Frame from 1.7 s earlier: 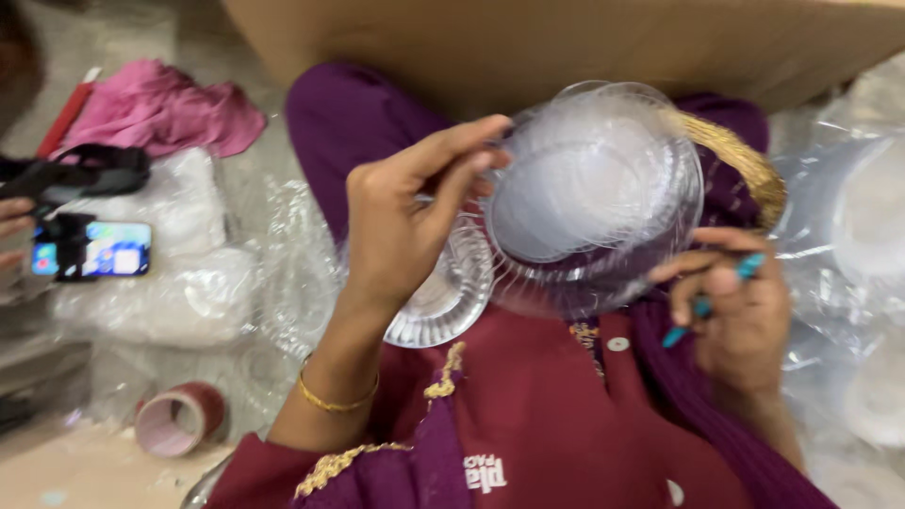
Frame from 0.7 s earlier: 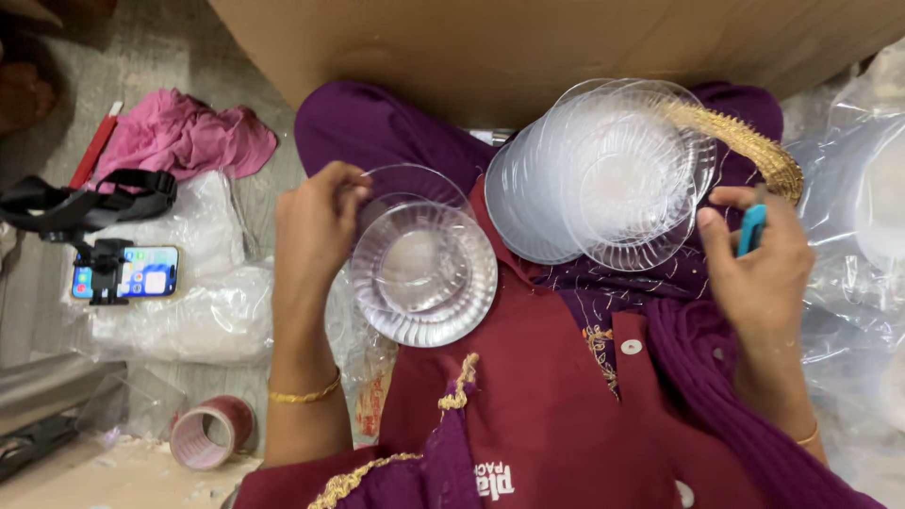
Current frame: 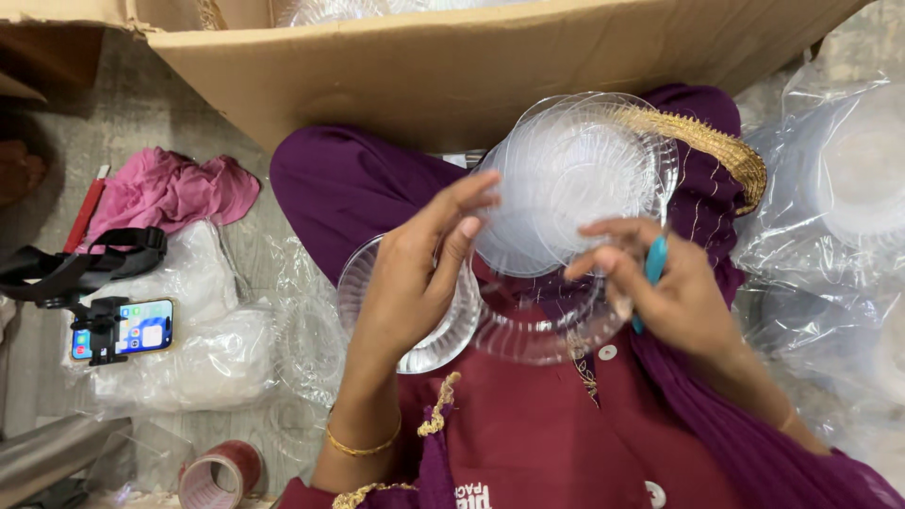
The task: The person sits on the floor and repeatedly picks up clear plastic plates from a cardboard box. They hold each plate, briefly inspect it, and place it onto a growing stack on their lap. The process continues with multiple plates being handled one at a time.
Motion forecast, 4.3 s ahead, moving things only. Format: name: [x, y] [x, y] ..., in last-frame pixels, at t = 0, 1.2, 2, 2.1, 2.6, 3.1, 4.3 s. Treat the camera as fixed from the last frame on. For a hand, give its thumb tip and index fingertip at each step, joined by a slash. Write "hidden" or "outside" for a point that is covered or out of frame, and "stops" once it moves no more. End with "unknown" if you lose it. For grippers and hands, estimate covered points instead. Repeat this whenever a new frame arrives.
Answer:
teal-handled knife: [652, 271] [713, 280] [722, 311] [717, 316] [688, 334] [637, 252] [697, 185]
clear plastic plate: [549, 271] [621, 380] [611, 396] [606, 392] [575, 345] [513, 245] [599, 184]
clear plastic plate: [410, 301] [410, 301] [410, 301] [410, 301] [410, 301] [410, 301] [383, 236]
left hand: [473, 219]/[487, 176] [715, 295]/[673, 332] [693, 304]/[651, 343] [681, 303]/[646, 340] [612, 269]/[604, 303] [434, 166]/[467, 179] [307, 205]/[317, 192]
right hand: [605, 256]/[590, 236] [818, 433]/[654, 301] [790, 447]/[709, 318] [774, 440]/[710, 313] [682, 361]/[665, 303] [604, 251]/[597, 226] [670, 181]/[687, 170]

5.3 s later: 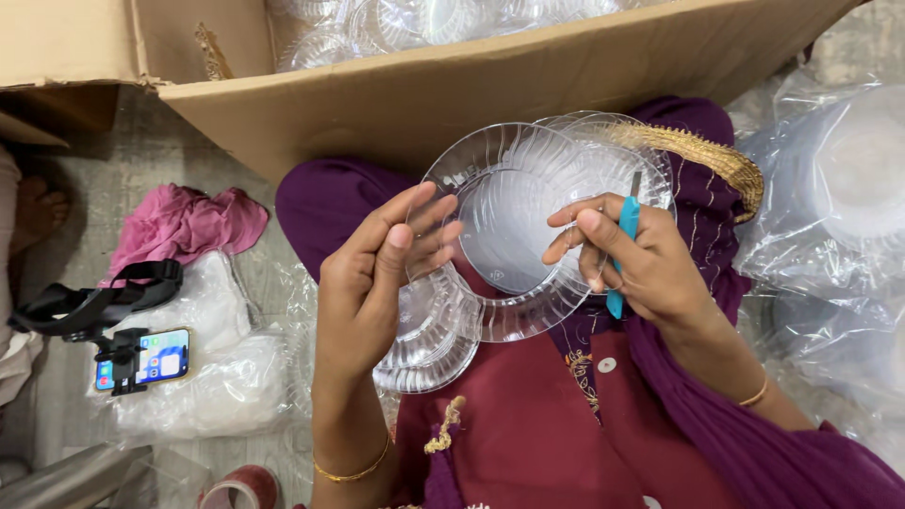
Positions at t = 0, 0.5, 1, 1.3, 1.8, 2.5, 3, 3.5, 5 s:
teal-handled knife: [625, 240] [799, 212] [642, 242] [582, 264] [657, 245] [687, 239] [702, 249] [698, 258] [624, 247]
clear plastic plate: [516, 230] [707, 118] [608, 219] [608, 219] [608, 219] hidden hidden hidden hidden
clear plastic plate: hidden hidden [423, 265] [466, 268] [537, 220] [532, 203] [567, 218] [573, 220] [512, 191]
left hand: [399, 226]/[423, 187] [389, 242]/[361, 192] [362, 241]/[362, 241] [389, 227]/[419, 214] [429, 232]/[458, 202] [514, 254]/[505, 196] [543, 274]/[534, 207] [545, 277]/[547, 215] [516, 252]/[487, 194]
right hand: [589, 214]/[559, 224] [769, 160]/[730, 174] [604, 237]/[595, 208] [540, 268]/[532, 235] [615, 219]/[593, 213] [682, 239]/[665, 212] [643, 340]/[683, 254] [648, 336]/[684, 266] [582, 284]/[605, 211]

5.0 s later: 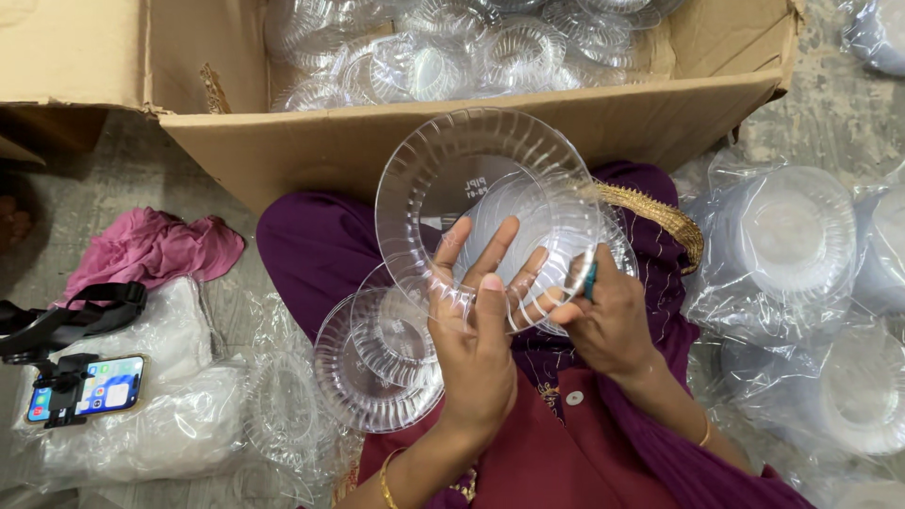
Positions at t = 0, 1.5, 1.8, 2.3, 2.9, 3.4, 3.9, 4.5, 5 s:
teal-handled knife: [588, 279] [585, 287] [651, 248] [681, 239] [660, 239] [628, 246] [595, 273] [686, 258] [593, 285]
clear plastic plate: [488, 221] [476, 224] [502, 199] [554, 211] [545, 196] [521, 183] [503, 179] [572, 273] [572, 273]
clear plastic plate: [410, 325] [410, 325] [410, 325] [410, 325] [410, 325] [410, 325] [410, 325] [405, 302] [493, 273]
clear plastic plate: hidden hidden hidden hidden hidden hidden hidden [400, 313] [484, 296]
left hand: [491, 277]/[465, 223] [533, 284]/[445, 208] [509, 265]/[493, 204] [546, 276]/[536, 213] [542, 263]/[526, 198] [534, 249]/[509, 190] [522, 243]/[492, 188] [371, 290]/[356, 268] [420, 250]/[418, 245]
right hand: [551, 311]/[572, 247] [559, 260]/[544, 266] [641, 258]/[618, 236] [631, 336]/[660, 254] [628, 300]/[646, 252] [603, 288]/[613, 247] [571, 277]/[577, 249] [653, 253]/[663, 241] [544, 275]/[546, 262]

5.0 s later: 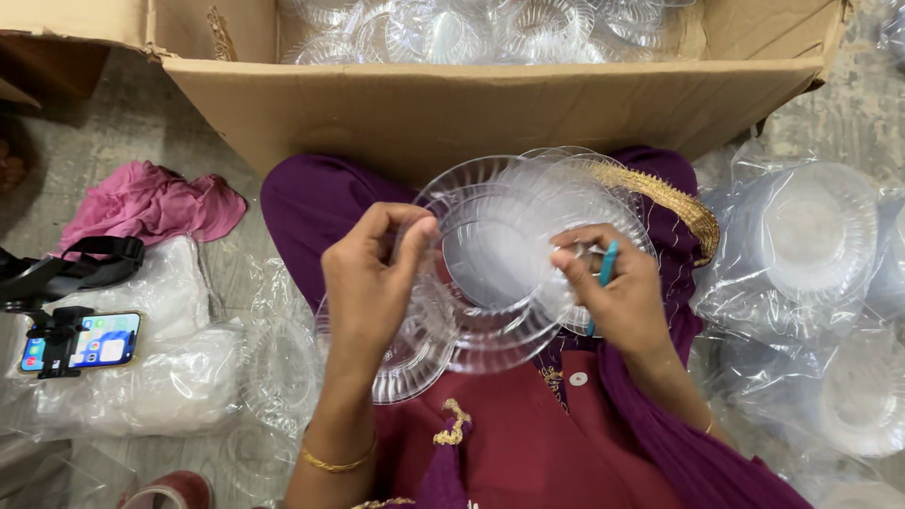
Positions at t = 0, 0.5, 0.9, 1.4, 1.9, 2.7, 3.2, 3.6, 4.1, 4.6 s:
teal-handled knife: [605, 271] [706, 257] [728, 261] [626, 283] [660, 282] [754, 249] [631, 271] [655, 274] [752, 271] [680, 272]
clear plastic plate: [506, 252] [600, 200] [635, 196] [593, 266] [593, 266] hidden hidden hidden hidden hidden
clear plastic plate: [492, 276] [420, 281] [411, 281] [499, 281] [550, 257] [610, 271] [610, 271] [610, 271] [610, 271] hidden
clear plastic plate: hidden [391, 333] [391, 333] [391, 333] [391, 333] [370, 288] [512, 226] [532, 226] [656, 208] [585, 258]
clear plastic plate: hidden hidden hidden hidden hidden hidden [386, 328] [386, 328] [386, 328] [374, 302]
left hand: [431, 223]/[428, 217] [359, 219]/[372, 220] [335, 217]/[350, 224] [432, 208]/[447, 214] [423, 210]/[468, 223] [325, 246]/[326, 245] [413, 196]/[430, 174] [428, 211]/[449, 170] [361, 241]/[361, 198] [311, 254]/[322, 247]
right hand: [556, 258]/[558, 245] [677, 217]/[666, 203] [702, 221]/[691, 212] [595, 271]/[568, 257] [620, 252]/[599, 254] [706, 222]/[717, 218] [590, 244]/[567, 239] [621, 237]/[595, 236] [717, 225]/[694, 224] [641, 261]/[649, 259]

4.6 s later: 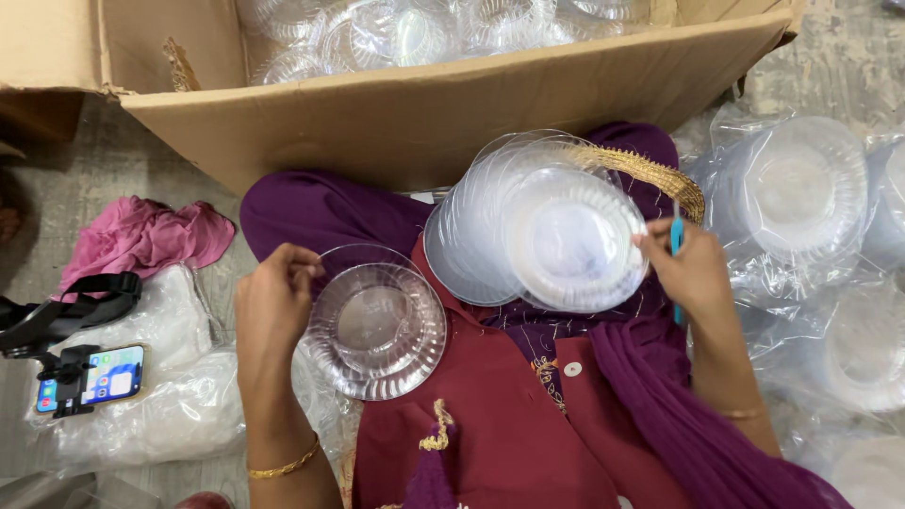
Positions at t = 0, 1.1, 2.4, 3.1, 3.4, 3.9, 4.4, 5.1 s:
teal-handled knife: [676, 243] [646, 243] [658, 253] [632, 268] [612, 270] [568, 252] [513, 243] [599, 228]
clear plastic plate: [575, 240] [584, 201] stops
clear plastic plate: [368, 308] [527, 214] [540, 224] [519, 212] [505, 204] [470, 189] [427, 172] [466, 214]
left hand: [302, 267]/[311, 259] [423, 226]/[429, 184] [510, 263]/[505, 213] [504, 262]/[489, 209] [504, 258]/[479, 204] [483, 238]/[447, 191] [459, 217]/[439, 169] [456, 256]/[463, 216]
right hand: [635, 236]/[643, 233] [600, 220]/[580, 222] [602, 345]/[619, 238] [572, 314]/[611, 253] [579, 305]/[596, 261] [546, 267]/[559, 253] [479, 272]/[517, 237] [588, 213]/[568, 182]

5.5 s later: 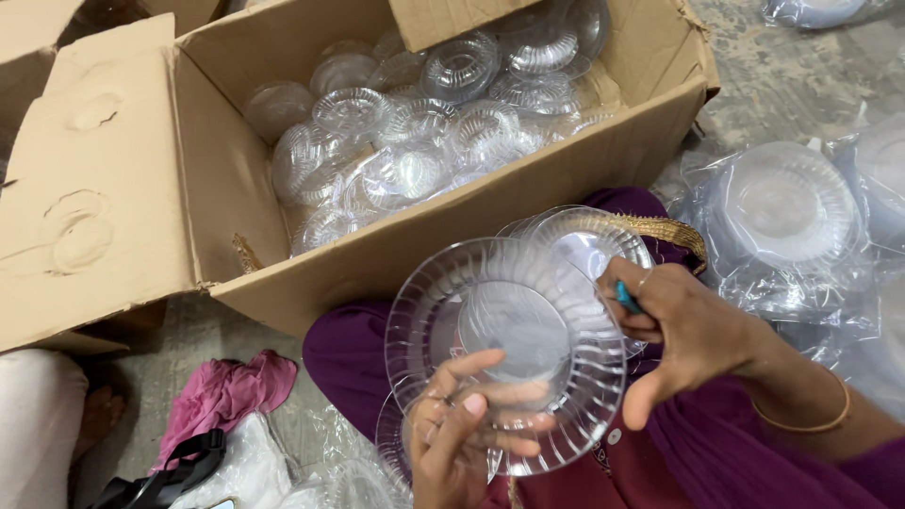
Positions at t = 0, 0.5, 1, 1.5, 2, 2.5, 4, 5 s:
teal-handled knife: [625, 297] [619, 300] [606, 307] [605, 290] [593, 308] [697, 248] [687, 253] [702, 239]
clear plastic plate: [505, 355] [510, 364] [492, 350] [492, 333] [469, 312] [586, 262] hidden hidden
clear plastic plate: [436, 436] [436, 436] [436, 436] [436, 436] [436, 436] [438, 434] [595, 265] hidden
clear plastic plate: hidden hidden hidden hidden hidden hidden [448, 412] [608, 261]
clear plastic plate: hidden hidden hidden hidden hidden hidden [449, 418] [496, 361]
left hand: [479, 393]/[498, 358] [479, 400]/[500, 366] [470, 390]/[484, 354] [468, 373]/[486, 341] [465, 355]/[471, 316] [414, 385]/[396, 365] [415, 374]/[408, 364] [418, 332]/[423, 320]
right hand: [649, 424]/[623, 315] [658, 430]/[626, 320] [621, 392]/[600, 310] [623, 398]/[605, 305] [583, 343]/[588, 314] [665, 246]/[671, 226] [641, 243]/[654, 216] [662, 230]/[668, 229]

